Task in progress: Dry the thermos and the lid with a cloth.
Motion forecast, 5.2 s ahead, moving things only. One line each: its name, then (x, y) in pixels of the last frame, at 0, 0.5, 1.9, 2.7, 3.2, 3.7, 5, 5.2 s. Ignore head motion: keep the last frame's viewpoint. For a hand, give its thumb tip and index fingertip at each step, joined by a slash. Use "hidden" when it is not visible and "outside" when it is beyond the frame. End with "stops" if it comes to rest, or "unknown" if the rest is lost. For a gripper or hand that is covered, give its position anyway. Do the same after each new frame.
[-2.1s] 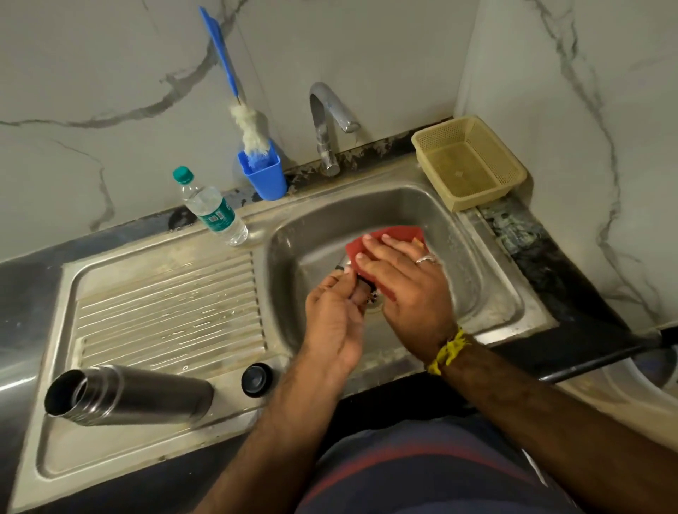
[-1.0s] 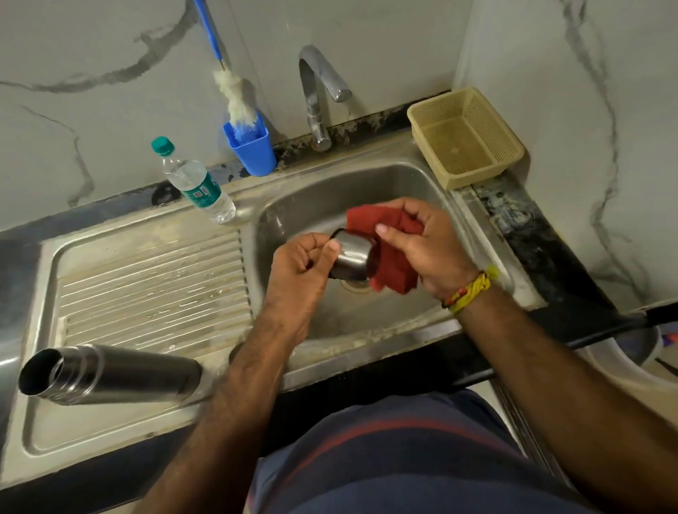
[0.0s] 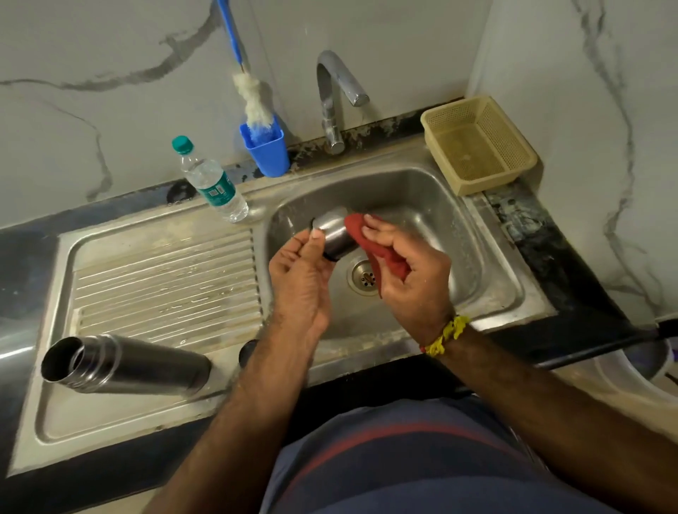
red cloth: (374, 246) (375, 240) (375, 288) (364, 280) (385, 305) (371, 304) (372, 306) (388, 297)
steel thermos cup lid: (335, 232) (343, 242) (355, 277) (345, 283) (363, 310) (345, 309) (243, 291) (240, 297)
left hand: (324, 234)/(330, 232) (332, 241)/(336, 235) (376, 302)/(358, 217) (369, 306)/(346, 225) (389, 336)/(370, 248) (373, 333)/(339, 253) (272, 289)/(224, 262) (267, 297)/(224, 268)
right hand: (385, 248)/(372, 224) (380, 244)/(372, 219) (373, 292)/(370, 293) (358, 290)/(345, 288) (382, 323)/(377, 322) (365, 323)/(353, 316) (367, 289)/(372, 278) (382, 279)/(390, 273)

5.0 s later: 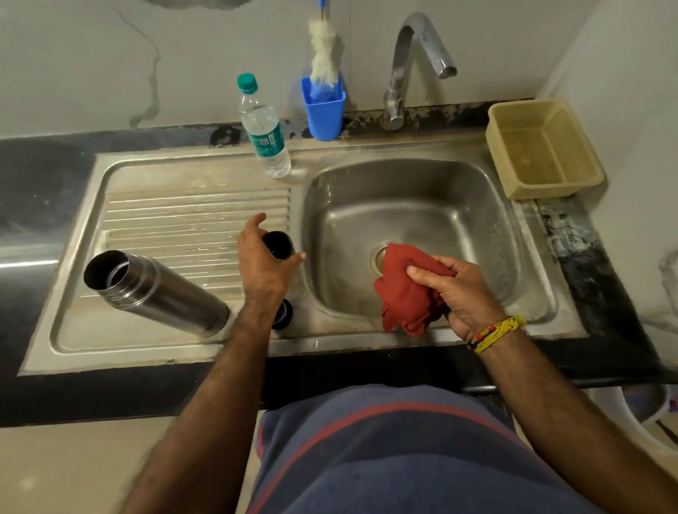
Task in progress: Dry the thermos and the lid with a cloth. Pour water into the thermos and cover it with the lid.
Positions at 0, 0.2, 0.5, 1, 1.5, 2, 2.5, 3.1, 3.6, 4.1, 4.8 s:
red cloth: (408, 288) (425, 283) (442, 283) (450, 288) (529, 232) (527, 131) (518, 123) (523, 132) stops
steel thermos cup lid: (278, 247) (272, 252) (276, 254) (271, 259) stops
steel thermos: (157, 294) (157, 294) (157, 294) (157, 294) (157, 294) (157, 294) (157, 294) (157, 294) (157, 294) (157, 293) (223, 265)
left hand: (306, 251)/(264, 214) (299, 258)/(262, 220) (301, 260)/(264, 222) (345, 254)/(319, 218) (441, 167)/(438, 120) (419, 159)/(427, 127) (422, 151)/(428, 126) (371, 225)/(366, 194) (266, 308)/(256, 292) (215, 292)/(144, 291) (251, 274)/(200, 250)
right hand: (406, 271)/(412, 261) (422, 264)/(432, 259) (442, 263)/(453, 259) (448, 270)/(460, 267) (540, 214)/(555, 211) (507, 140)/(517, 149) (505, 138)/(518, 126) (467, 203)/(464, 200) (361, 253)/(358, 248) (332, 248)/(331, 241) (335, 243)/(335, 235)

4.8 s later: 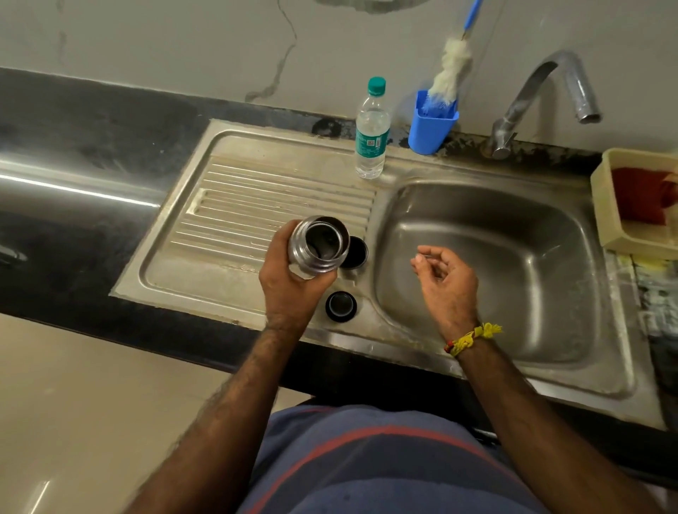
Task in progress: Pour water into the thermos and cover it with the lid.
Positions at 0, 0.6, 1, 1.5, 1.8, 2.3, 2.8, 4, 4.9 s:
steel thermos: (316, 249) (260, 222) (258, 231) (262, 226) stops
clear plastic water bottle with teal label: (372, 134) (372, 134) (372, 134) (372, 134) (372, 149) (417, 196) (435, 240) (369, 273) (221, 299)
teal bottle cap: (376, 86) (376, 86) (376, 86) (376, 86) (381, 110) (448, 137) (502, 198) (441, 236) (286, 303)
left hand: (336, 264)/(298, 230) (298, 242)/(252, 211) (291, 263)/(220, 228) (297, 247)/(216, 221) (320, 228)/(251, 200) (413, 219)/(357, 149) (468, 270)/(459, 218) (404, 308)/(377, 262) (249, 305)/(209, 282)
right hand: (419, 257)/(420, 249) (415, 229)/(416, 231) (405, 190)/(412, 185) (355, 95)/(374, 62) (377, 111)/(384, 99) (423, 130)/(443, 130) (481, 208)/(485, 182) (434, 257)/(435, 229) (282, 306)/(292, 296)

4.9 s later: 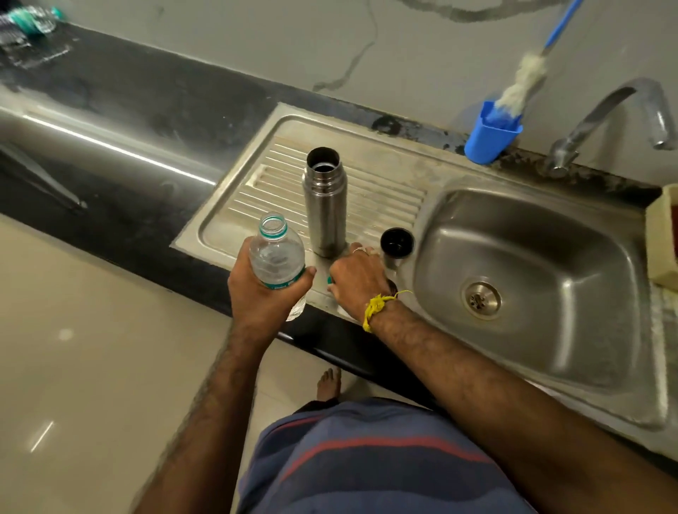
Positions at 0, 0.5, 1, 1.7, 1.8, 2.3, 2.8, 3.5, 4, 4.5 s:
steel thermos: (325, 203) (325, 203) (327, 198) (553, 250) (569, 263) (587, 280) (564, 278) (560, 282) stops
clear plastic water bottle with teal label: (278, 263) (271, 255) (278, 218) (487, 197) (508, 212) (503, 221) (482, 215) (482, 216) (483, 215) (487, 211)
left hand: (316, 266)/(280, 241) (304, 258)/(268, 232) (312, 229)/(274, 200) (500, 235)/(496, 182) (513, 250)/(520, 197) (511, 254)/(539, 206) (501, 244)/(525, 208) (497, 240)/(525, 208) (499, 236)/(530, 207) (504, 233)/(531, 206)
right hand: (329, 281)/(338, 274) (344, 247)/(366, 216) (306, 215)/(335, 178) (520, 253)/(580, 222) (535, 270)/(597, 237) (557, 292)/(613, 260) (540, 292)/(586, 259) (537, 296)/(579, 264) (532, 298)/(580, 266) (530, 299)/(578, 268)

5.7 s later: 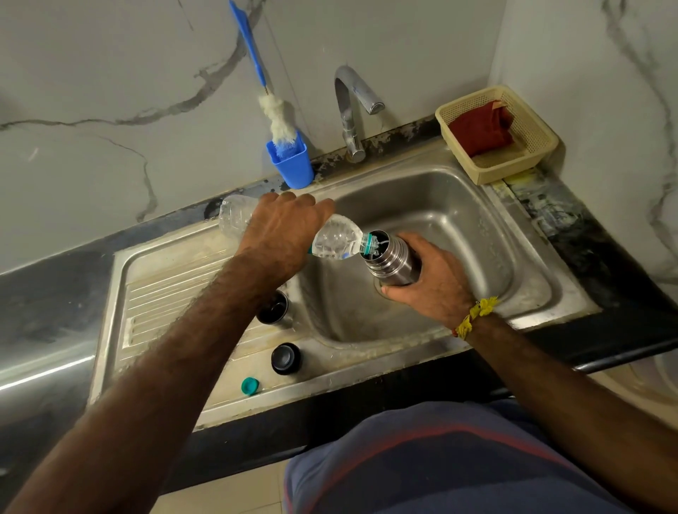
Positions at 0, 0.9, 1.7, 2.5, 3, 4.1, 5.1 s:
steel thermos: (393, 262) (390, 262) (387, 269) (380, 275) (384, 273) (330, 279) (317, 284)
clear plastic water bottle with teal label: (299, 228) (306, 201) (301, 200) (287, 221) (289, 236) (275, 272) (169, 368)
left hand: (306, 239)/(325, 205) (309, 222)/(341, 187) (323, 245)/(329, 215) (323, 260)/(335, 221) (306, 255)/(325, 206) (297, 298)/(253, 263) (204, 365)/(149, 359)
right hand: (379, 289)/(392, 239) (380, 290)/(391, 241) (377, 297)/(385, 253) (374, 304)/(380, 257) (371, 302)/(381, 252) (316, 304)/(322, 249) (297, 306)/(311, 254)

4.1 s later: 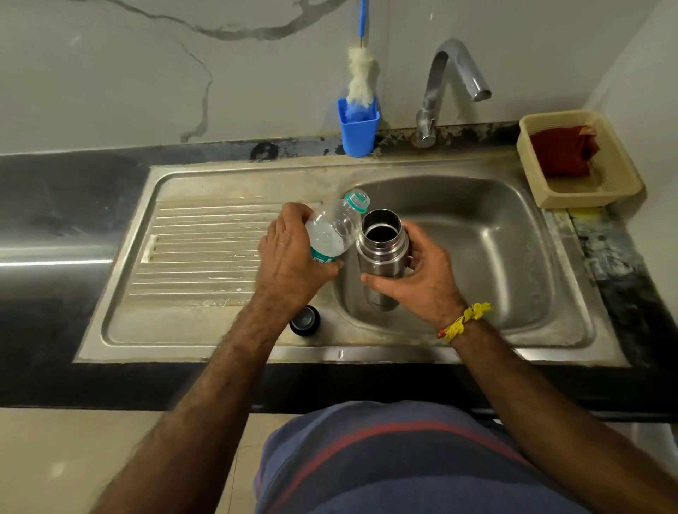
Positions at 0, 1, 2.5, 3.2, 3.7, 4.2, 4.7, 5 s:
steel thermos: (382, 256) (366, 257) (367, 269) (397, 278) (414, 275) (428, 269) (443, 278) (447, 273)
clear plastic water bottle with teal label: (329, 233) (197, 296) (191, 315) stops
black thermos stopper lid: (305, 320) (305, 320) (305, 320) (312, 317) (339, 240) (421, 229) (439, 251) (445, 246)
left hand: (341, 265)/(308, 218) (230, 302)/(178, 281) (208, 301)/(85, 315) (327, 325)/(315, 292) (331, 223)/(325, 225) (434, 254)/(409, 212) (443, 285)/(447, 231) (443, 281)/(461, 220)
right hand: (362, 277)/(383, 224) (340, 272)/(367, 226) (341, 283)/(368, 236) (372, 293)/(400, 245) (388, 290)/(417, 246) (400, 283)/(431, 244) (411, 289)/(442, 248) (415, 283)/(444, 244)

